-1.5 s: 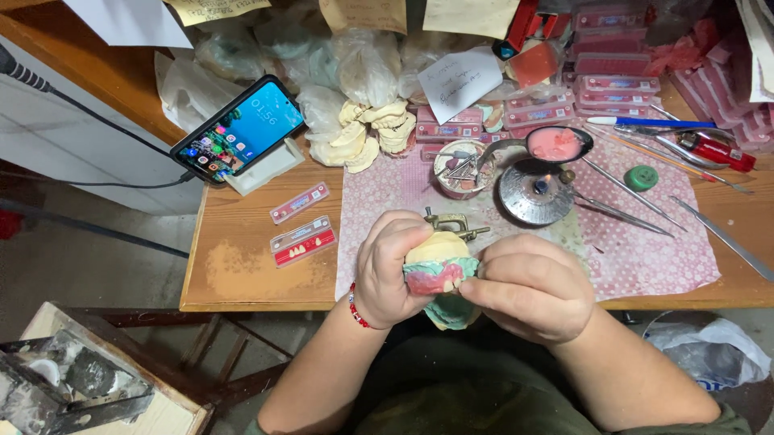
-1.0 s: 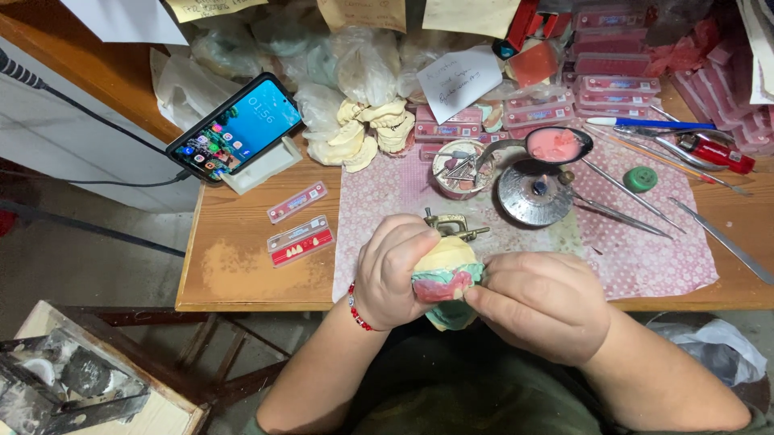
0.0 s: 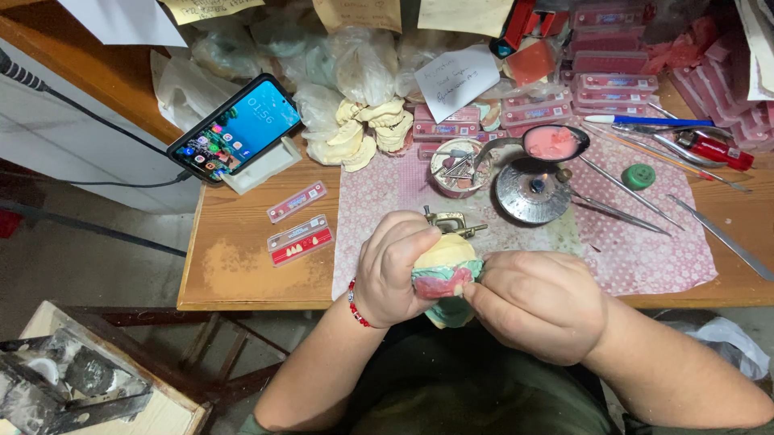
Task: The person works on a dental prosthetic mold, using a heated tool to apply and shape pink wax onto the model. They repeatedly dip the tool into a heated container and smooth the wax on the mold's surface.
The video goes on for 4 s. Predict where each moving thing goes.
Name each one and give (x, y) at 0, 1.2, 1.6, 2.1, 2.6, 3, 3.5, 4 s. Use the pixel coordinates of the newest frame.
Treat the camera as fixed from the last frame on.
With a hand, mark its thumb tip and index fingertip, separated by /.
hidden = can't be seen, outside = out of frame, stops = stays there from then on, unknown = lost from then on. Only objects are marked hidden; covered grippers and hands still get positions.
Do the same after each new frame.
dental model on hinged articulator: (445, 271) (439, 270) (440, 272) (443, 273) (445, 272) (446, 272) (437, 269) (422, 275)
left hand: (456, 291)/(434, 236) (450, 289)/(425, 232) (454, 291)/(426, 232) (456, 296)/(432, 235) (459, 291)/(433, 240) (457, 290)/(434, 241) (444, 286)/(421, 228) (411, 269)/(411, 219)
right hand: (480, 302)/(467, 290) (459, 283)/(477, 297) (459, 294)/(460, 296) (463, 299)/(463, 297) (476, 309)/(467, 296) (471, 309)/(470, 296) (465, 283)/(481, 290) (444, 268)/(445, 266)

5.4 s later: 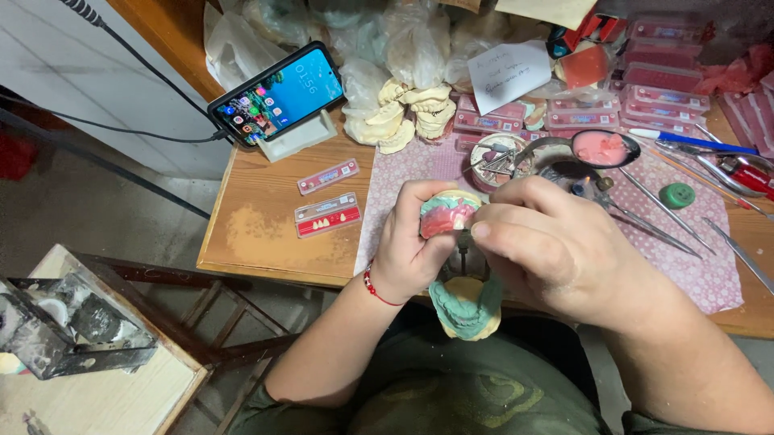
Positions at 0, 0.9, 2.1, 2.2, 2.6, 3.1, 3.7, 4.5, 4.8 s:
dental model on hinged articulator: (457, 256) (471, 249) (475, 243) (475, 243) (475, 242) stops
left hand: (453, 231)/(446, 185) (456, 227)/(462, 184) (474, 226)/(471, 186) (475, 226)/(471, 185) (472, 226)/(470, 178) (468, 223)/(480, 176) stops
right hand: (492, 240)/(485, 229) (628, 140)/(641, 112) (632, 132)/(637, 135) (629, 134)/(642, 132) (660, 119)/(662, 112) (500, 229)/(499, 212) (488, 215)/(489, 218) stops

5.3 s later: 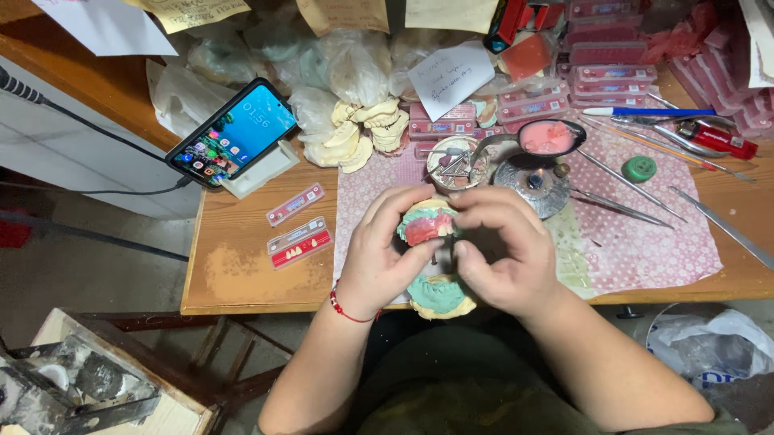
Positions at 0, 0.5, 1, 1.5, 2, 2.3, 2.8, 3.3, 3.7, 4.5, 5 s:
left hand: (437, 236)/(430, 190) (446, 238)/(443, 193) (446, 237)/(440, 196) (453, 246)/(435, 195) (433, 238)/(431, 191) (428, 236)/(433, 192) (430, 235)/(436, 192) (444, 236)/(449, 234) (444, 241)/(449, 240) (445, 232)/(447, 237) (444, 232)/(446, 237)
right hand: (455, 239)/(458, 222) (456, 232)/(453, 225) (454, 228)/(452, 225) (458, 231)/(457, 223) (442, 233)/(437, 229) (442, 229)/(434, 230) (445, 231)/(436, 228) (455, 236)/(460, 235) (458, 232)/(457, 234) (449, 232)/(453, 235) (450, 230)/(453, 235)

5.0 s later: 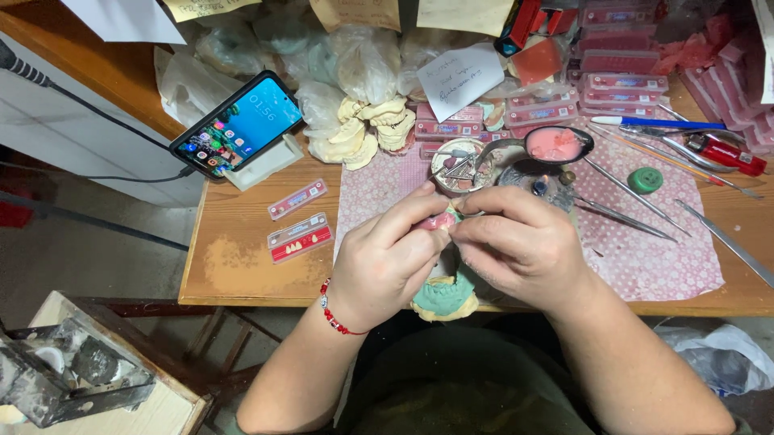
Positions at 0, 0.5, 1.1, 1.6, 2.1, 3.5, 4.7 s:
dental model on hinged articulator: (443, 256) (446, 254) (435, 256) (433, 258) (436, 260) (440, 281) (428, 283)
left hand: (445, 234)/(447, 239) (448, 238)/(441, 236) (438, 241)/(436, 187) (435, 242)/(438, 190) (417, 239)/(432, 187) (425, 285)/(445, 238) (427, 309)/(427, 244)
right hand: (452, 232)/(454, 237) (460, 233)/(465, 232) (443, 242)/(441, 231) (439, 237)/(442, 231) (452, 342)/(472, 209) (436, 329)/(454, 246) (410, 328)/(444, 253)

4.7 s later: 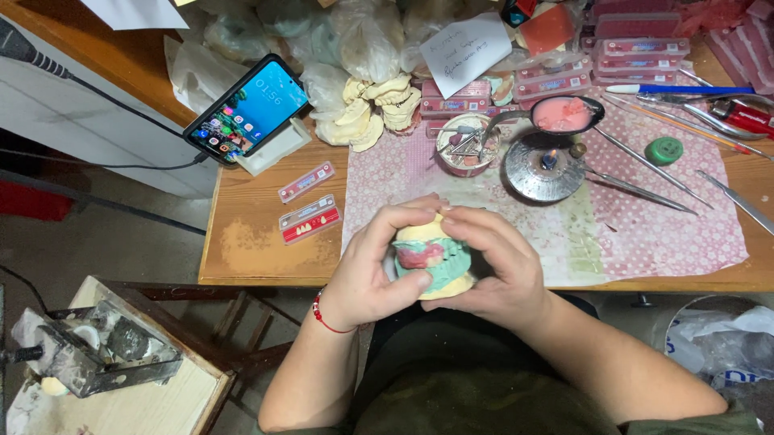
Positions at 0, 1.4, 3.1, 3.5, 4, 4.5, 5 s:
dental model on hinged articulator: (432, 256) (454, 248) (438, 236) (440, 235) (440, 234) (439, 238) (440, 241)
plastic alcohol torch bottle: hidden outside (478, 253) (614, 246) (771, 211) outside outside
left hand: (431, 281)/(431, 217) (435, 233)/(457, 185) (428, 220)/(431, 178) (426, 221)/(432, 176) (429, 217)/(432, 172) (438, 225)/(430, 171) (430, 232)/(422, 178)
right hand: (415, 301)/(447, 225) (460, 307)/(495, 209) (487, 262)/(500, 205) (609, 243)/(642, 191) unknown

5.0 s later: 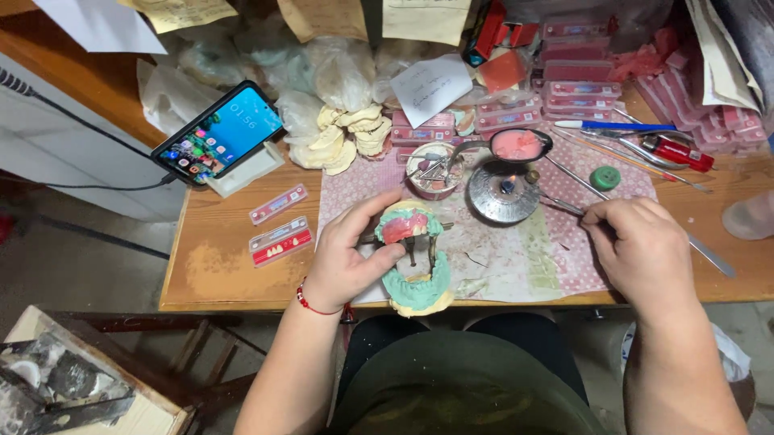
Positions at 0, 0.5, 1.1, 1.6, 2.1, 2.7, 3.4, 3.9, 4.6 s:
dental model on hinged articulator: (414, 256) (416, 255) (418, 254) (417, 254) (417, 255) (434, 261) (427, 260) stops
metal wax tool: (580, 213) (595, 244) (596, 171) (585, 171) (592, 161) (579, 193) (578, 192) (595, 166) (593, 164)
left hand: (404, 248)/(396, 197) (415, 250)/(420, 188) (403, 239)/(426, 197) (403, 239)/(425, 197) (404, 240)/(424, 198) (420, 242)/(434, 195) (409, 245)/(422, 201) stops
right hand: (590, 222)/(591, 223) (568, 225)/(583, 211) (594, 176)/(587, 168) (582, 175)/(577, 167) (602, 165)/(589, 160) (593, 197)/(574, 188) (590, 194)/(574, 190) (616, 169)/(599, 167) (610, 166)/(592, 161)

